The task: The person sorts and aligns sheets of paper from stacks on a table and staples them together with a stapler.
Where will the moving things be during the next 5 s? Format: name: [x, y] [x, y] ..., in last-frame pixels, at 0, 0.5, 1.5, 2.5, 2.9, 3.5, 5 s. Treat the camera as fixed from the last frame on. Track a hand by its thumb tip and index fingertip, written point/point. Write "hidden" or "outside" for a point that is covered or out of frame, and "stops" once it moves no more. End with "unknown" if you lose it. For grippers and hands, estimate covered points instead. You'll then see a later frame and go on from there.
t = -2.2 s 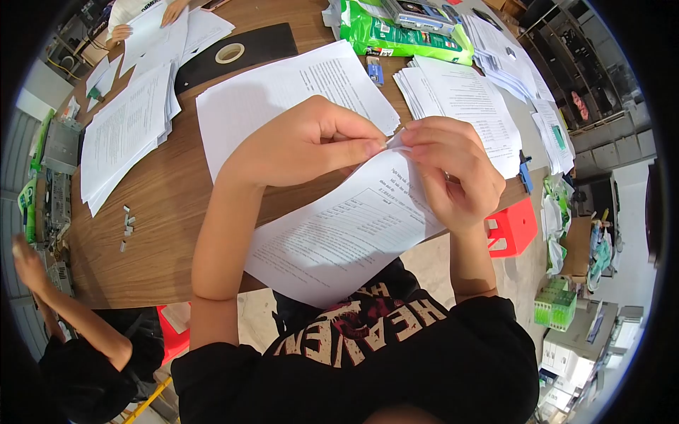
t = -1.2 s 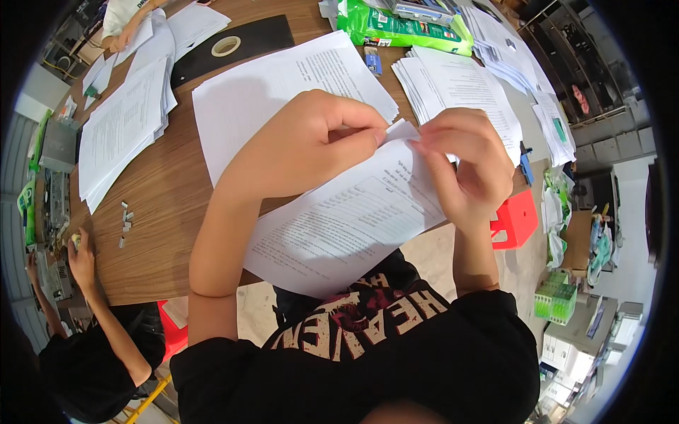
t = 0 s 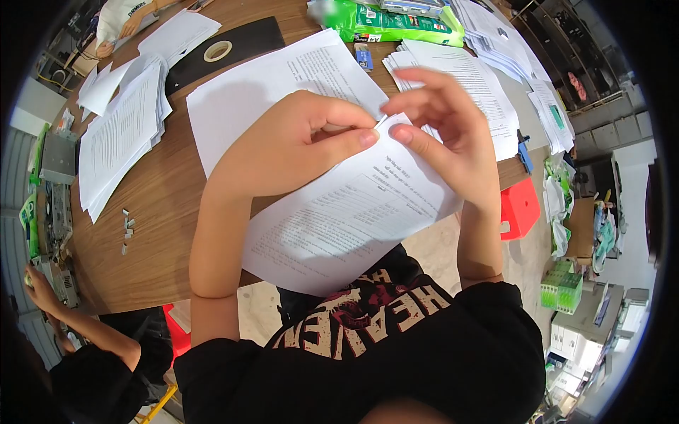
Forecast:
set of white printed sheets: [350, 212] [353, 182] [330, 167] [298, 149] [312, 163] [338, 197] [344, 107]
left hand: [370, 144]/[369, 147] [150, 216]/[210, 131] [241, 260]/[227, 230] [243, 228]/[234, 213] [236, 227]/[231, 212] [206, 221]/[183, 201] [288, 200]/[274, 166]
right hand: [399, 126]/[409, 89] [492, 95]/[486, 88] [432, 175]/[430, 152] [399, 175]/[398, 146] [465, 125]/[449, 107] [409, 119]/[399, 119] [396, 184]/[392, 167]

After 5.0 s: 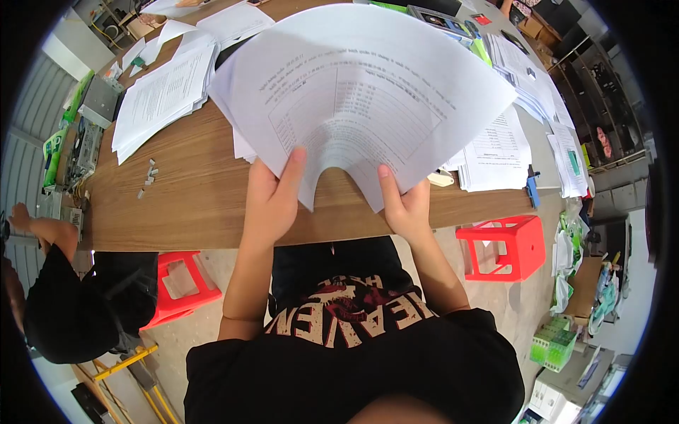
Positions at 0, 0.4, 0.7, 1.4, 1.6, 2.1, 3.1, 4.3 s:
set of white printed sheets: [355, 95] [363, 94] [314, 137] [336, 181] [340, 174] [341, 171] [338, 174] [361, 166]
left hand: [296, 156]/[293, 130] [285, 141]/[281, 118] [248, 113]/[254, 108] [347, 132]/[352, 128] [370, 122]/[370, 125] [366, 123]/[368, 132] [365, 124]/[369, 127] [397, 117]/[395, 122]
right hand: [391, 169]/[390, 155] [387, 174]/[386, 163] [395, 228]/[378, 157] [398, 126]/[396, 121] [400, 122]/[397, 116] [400, 126]/[396, 124] [398, 130]/[397, 114] [411, 128]/[414, 122]

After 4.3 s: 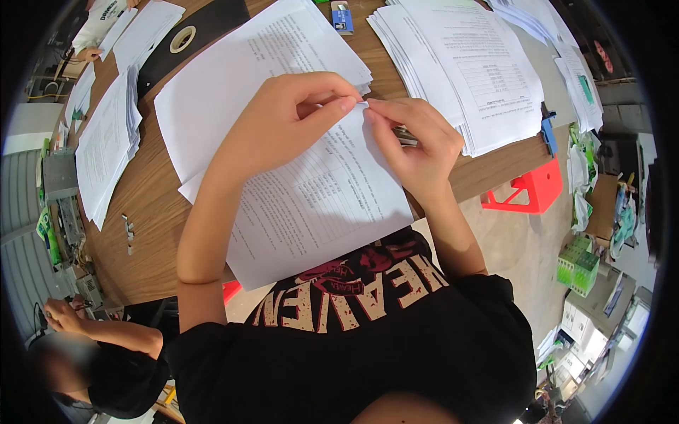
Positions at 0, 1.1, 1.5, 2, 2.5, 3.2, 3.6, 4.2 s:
set of white printed sheets: [313, 196] [318, 197] [315, 199] [319, 198] [314, 197] [316, 213] stops
left hand: [347, 105]/[349, 107] [346, 107]/[349, 102] [342, 108]/[344, 103] [345, 116]/[347, 106] [332, 110]/[334, 101] [347, 138]/[347, 133] [342, 138]/[342, 133] [335, 138]/[339, 136]
right hand: [375, 113]/[377, 105] [370, 116]/[369, 109] [366, 118]/[365, 110] [369, 119]/[370, 112] [359, 144]/[380, 90] [372, 127]/[372, 126] [371, 129]/[364, 117] [366, 137]/[359, 124]

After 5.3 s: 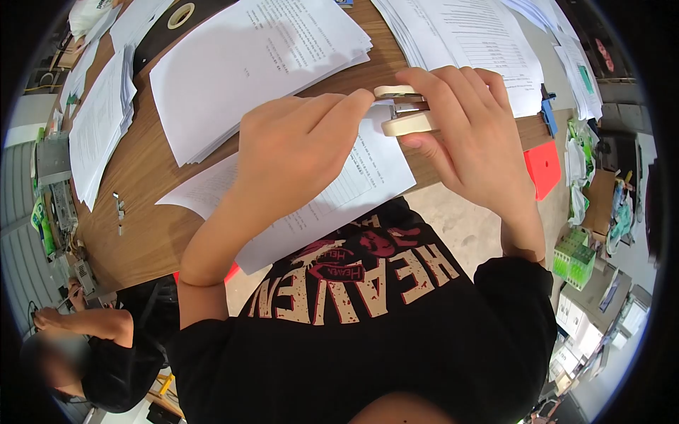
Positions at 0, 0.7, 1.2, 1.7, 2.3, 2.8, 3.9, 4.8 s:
set of white printed sheets: [318, 201] [324, 207] [312, 184] [302, 176] [380, 88] [571, 11] [240, 58] [205, 58]
cream stapler: [412, 112] [405, 116] [409, 108] [417, 123] [429, 126] [439, 128] stops
left hand: [349, 109]/[368, 100] [359, 116]/[371, 80] [266, 149]/[269, 124] [237, 143]/[241, 130] [119, 117]/[123, 79] [134, 84]/[177, 60] [165, 95]/[155, 80] [374, 16]/outside
right hand: [405, 139]/[408, 72] [401, 136]/[412, 88] [403, 126]/[415, 93] [409, 139]/[416, 99] [480, 42]/[459, 33] [597, 59]/[592, 33] [498, 83]/[505, 61] [518, 48]/[526, 44]

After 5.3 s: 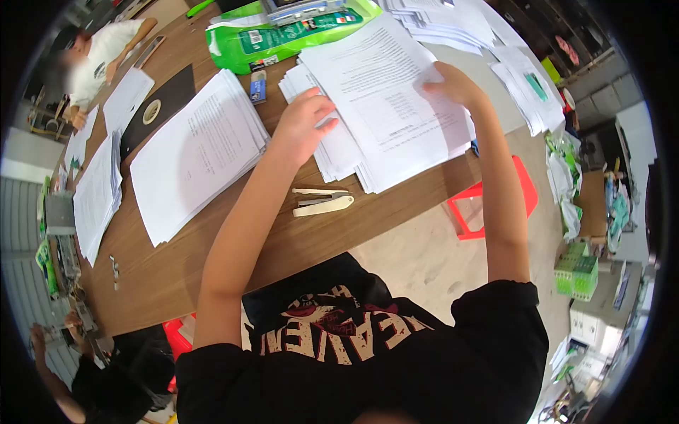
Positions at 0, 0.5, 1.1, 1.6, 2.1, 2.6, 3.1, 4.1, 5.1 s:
set of white printed sheets: [384, 98] [280, 73] [188, 244] [170, 238] [173, 228] [175, 246] [189, 234] [207, 251] [204, 259]
left hand: [326, 100]/[320, 90] [247, 132]/[254, 113] [160, 295]/[159, 265] [158, 293]/[154, 273] [172, 288]/[170, 276] [165, 281]/[165, 270] [171, 280]/[162, 261] [202, 173]/[206, 171] [198, 185]/[203, 184]
right hand: [427, 89]/[431, 74] [423, 57]/[410, 7] [255, 253]/[250, 221] [255, 234]/[250, 201] [246, 253]/[241, 237] [245, 239]/[232, 216] [252, 206]/[243, 189] [251, 218]/[245, 185] [250, 208]/[248, 159]

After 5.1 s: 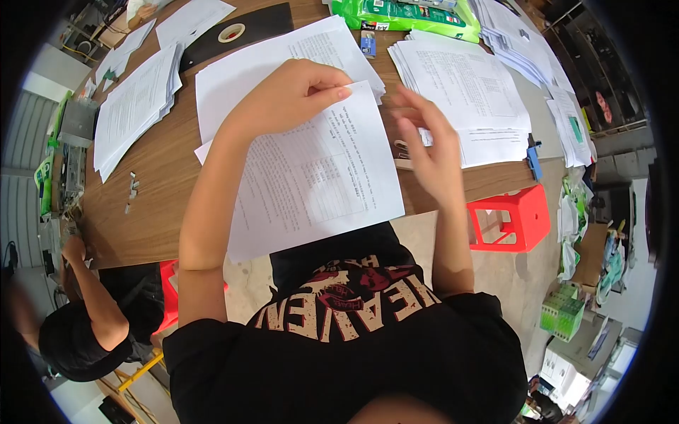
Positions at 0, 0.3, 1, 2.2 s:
set of white printed sheets: [313, 175] [311, 181] [309, 196] [314, 191]
cream stapler: [404, 156] [409, 155] [381, 117] [412, 151]
left hand: [346, 92]/[341, 96] [345, 103]/[341, 103] [349, 118]/[349, 114] [341, 113]/[339, 110]
right hand: [393, 134]/[402, 91] [411, 163]/[416, 139] [383, 131]/[395, 109] [409, 165]/[410, 134]

